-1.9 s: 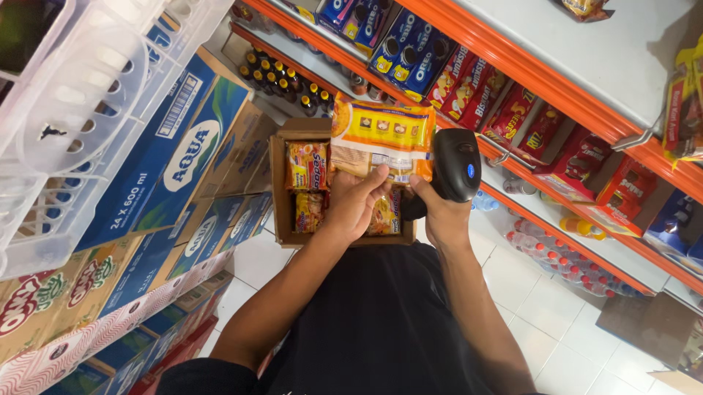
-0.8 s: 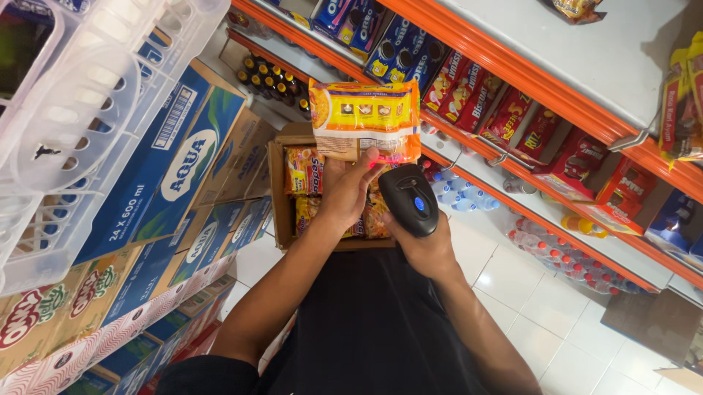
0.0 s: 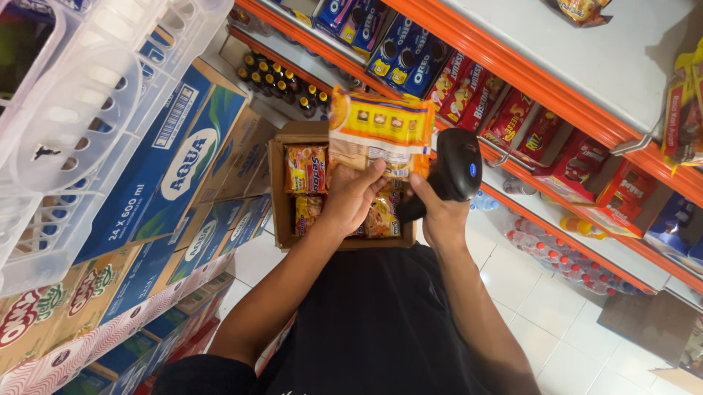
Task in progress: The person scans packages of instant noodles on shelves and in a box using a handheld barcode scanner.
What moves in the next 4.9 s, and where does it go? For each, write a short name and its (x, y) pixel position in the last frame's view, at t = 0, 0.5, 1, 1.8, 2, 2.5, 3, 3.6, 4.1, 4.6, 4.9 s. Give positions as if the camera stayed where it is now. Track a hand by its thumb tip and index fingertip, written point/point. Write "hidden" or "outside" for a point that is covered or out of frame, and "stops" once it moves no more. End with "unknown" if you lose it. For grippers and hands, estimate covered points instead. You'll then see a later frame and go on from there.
black handheld barcode scanner: (456, 167) (464, 171) (458, 172) (461, 168) (454, 170) (448, 170) (424, 196) (422, 195) (457, 161) (462, 165) (463, 173)
orange Mie Sedaap noodle packet: (380, 134) (398, 142) (400, 139) (382, 145) (380, 140) (374, 138) (365, 124) (363, 124) (378, 138) (382, 137) (371, 125)
left hand: (380, 162)/(382, 150) (380, 173)/(386, 174) (385, 170)/(388, 174) (377, 170)/(385, 159) (378, 170)/(378, 152) (378, 164)/(379, 149) (375, 155)/(370, 133) (372, 154)/(371, 134) (388, 166)/(385, 149) (390, 165)/(387, 148) (382, 152)/(379, 136)
right hand: (413, 179)/(429, 163) (422, 177)/(443, 161) (417, 180)/(437, 165) (416, 180)/(430, 168) (414, 180)/(429, 167) (410, 177)/(425, 163) (399, 211)/(404, 204) (395, 208)/(403, 199) (414, 169)/(425, 159) (420, 168)/(433, 164) (428, 176)/(437, 166)

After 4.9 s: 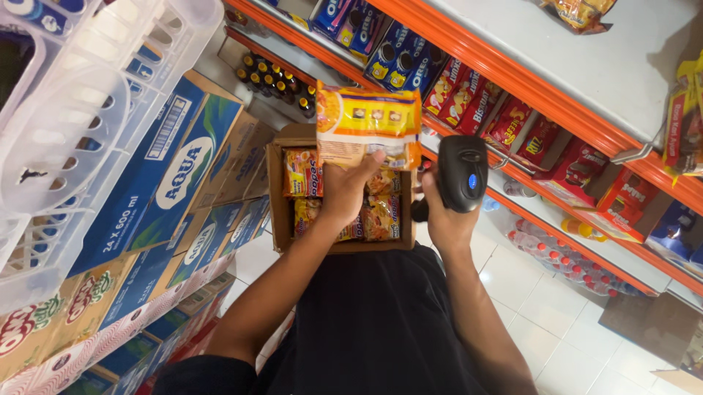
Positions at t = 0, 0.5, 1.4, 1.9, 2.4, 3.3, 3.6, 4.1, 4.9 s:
black handheld barcode scanner: (461, 174) (407, 200) (472, 183) (564, 170) (614, 189) (466, 206) (476, 199) (543, 180) outside
orange Mie Sedaap noodle packet: (368, 127) (363, 123) (400, 156) (472, 164) (505, 130) (455, 119) (476, 102) (493, 81) outside
left hand: (379, 155)/(376, 138) (372, 150)/(374, 131) (392, 176)/(384, 153) (410, 171)/(419, 120) (432, 144)/(424, 92) (377, 136)/(371, 98) (391, 127)/(382, 91) (376, 107)/(379, 47) outside
right hand: (426, 178)/(435, 168) (383, 216)/(388, 218) (438, 200)/(449, 166) (504, 181)/(532, 152) (555, 167)/(618, 155) (444, 187)/(469, 164) (465, 175)/(493, 157) (495, 159)/(527, 134) outside

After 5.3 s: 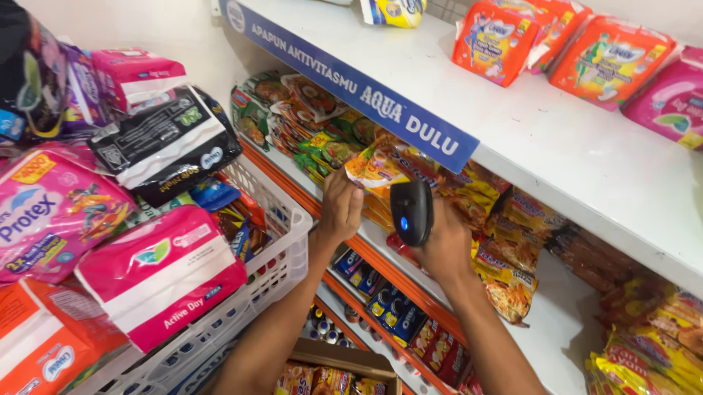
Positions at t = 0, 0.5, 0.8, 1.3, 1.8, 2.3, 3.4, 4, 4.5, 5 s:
black handheld barcode scanner: (412, 212) (413, 182) (401, 188) (401, 193) (404, 292) outside (413, 382) outside outside outside
orange Mie Sedaap noodle packet: (389, 167) (386, 149) (381, 150) (388, 148) (398, 150) hidden hidden hidden hidden hidden
left hand: (358, 187)/(369, 171) (370, 196)/(372, 169) (372, 197)/(370, 173) (376, 201)/(384, 173) (368, 298)/(374, 288) outside outside outside/(352, 377) outside/(338, 364) (328, 377)/(336, 357)
right hand: (408, 225)/(422, 199) (414, 199)/(427, 177) (406, 196)/(416, 176) (412, 204)/(417, 176) (400, 304)/(415, 290) outside outside/(404, 375) outside outside outside

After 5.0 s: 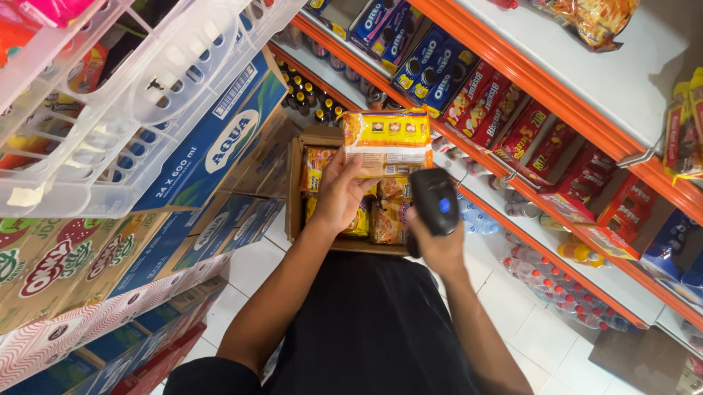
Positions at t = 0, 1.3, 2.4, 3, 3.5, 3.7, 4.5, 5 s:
black handheld barcode scanner: (435, 202) (475, 183) (407, 206) (463, 175) (473, 174) (455, 187) (445, 197) (488, 143)
orange Mie Sedaap noodle packet: (387, 143) (393, 154) (370, 128) (389, 145) (385, 141) (381, 136) (380, 153) (403, 143)
left hand: (357, 158)/(363, 141) (396, 173)/(397, 157) (380, 154)/(374, 135) (397, 172)/(391, 147) (388, 163)/(386, 144) (387, 158)/(389, 142) (389, 165)/(374, 138) (394, 183)/(414, 156)
right hand: (408, 214)/(414, 206) (431, 190)/(453, 177) (383, 221)/(389, 214) (417, 183)/(433, 174) (432, 178)/(442, 174) (424, 192)/(425, 189) (416, 210)/(422, 190) (443, 155)/(464, 129)

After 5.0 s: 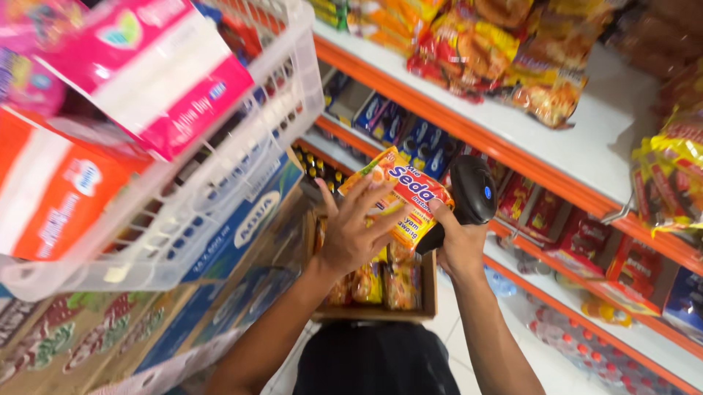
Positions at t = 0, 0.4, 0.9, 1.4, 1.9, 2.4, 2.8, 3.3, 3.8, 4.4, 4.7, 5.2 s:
black handheld barcode scanner: (471, 192) (497, 135) (460, 75) (455, 70) (456, 76) (459, 64) (471, 133) (432, 252) (432, 260) (437, 250) (440, 236) (454, 225)
orange Mie Sedaap noodle packet: (398, 197) (399, 120) outside outside outside outside outside stops
orange Mie Sedaap noodle packet: hidden (372, 228) (372, 228) (372, 228) (372, 228) (372, 228) (372, 228) (372, 228) (372, 228) (349, 224) (400, 252) (394, 229)
left hand: (395, 231)/(407, 208) (377, 144)/(403, 125) (392, 26)/outside outside outside (444, 6)/outside (394, 164)/(394, 158) (366, 274)/(359, 258) (376, 256)/(374, 257) (357, 246)/(351, 245) (398, 275)/(394, 271) (389, 242)/(383, 230)
right hand: (434, 205)/(451, 182) (456, 144)/(472, 133) (455, 87)/(476, 50) (468, 93)/(474, 56) (468, 94)/(476, 64) (468, 85)/(478, 54) (462, 137)/(479, 120) (420, 260)/(422, 261) (421, 266)/(423, 268) (426, 256)/(426, 254) (431, 244)/(432, 238) (433, 243)/(439, 225)

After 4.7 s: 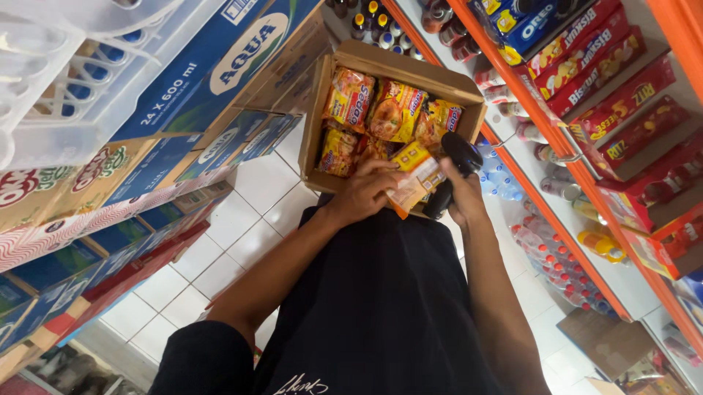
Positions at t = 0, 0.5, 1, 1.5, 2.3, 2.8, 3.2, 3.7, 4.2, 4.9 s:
black handheld barcode scanner: (460, 156) (491, 155) (513, 172) (503, 196) (454, 208) (455, 214) (448, 219) (568, 205) (656, 94) outside
orange Mie Sedaap noodle packet: (413, 177) (423, 152) (463, 172) (467, 148) (455, 133) (470, 142) (477, 143) (554, 271) (659, 107) hidden
left hand: (393, 190)/(391, 186) (399, 149)/(396, 128) (410, 146)/(423, 124) (405, 125)/(424, 109) (424, 131)/(433, 109) (424, 131)/(443, 108) (430, 138)/(446, 113) (452, 195)/(471, 167) (457, 91)/(532, 85) unknown
right hand: (445, 162)/(448, 153) (455, 169)/(470, 147) (464, 181)/(488, 161) (467, 202)/(470, 191) (420, 219)/(424, 214) (419, 223)/(425, 219) (414, 225)/(431, 211) (501, 216)/(544, 178) (588, 96)/(618, 74) outside

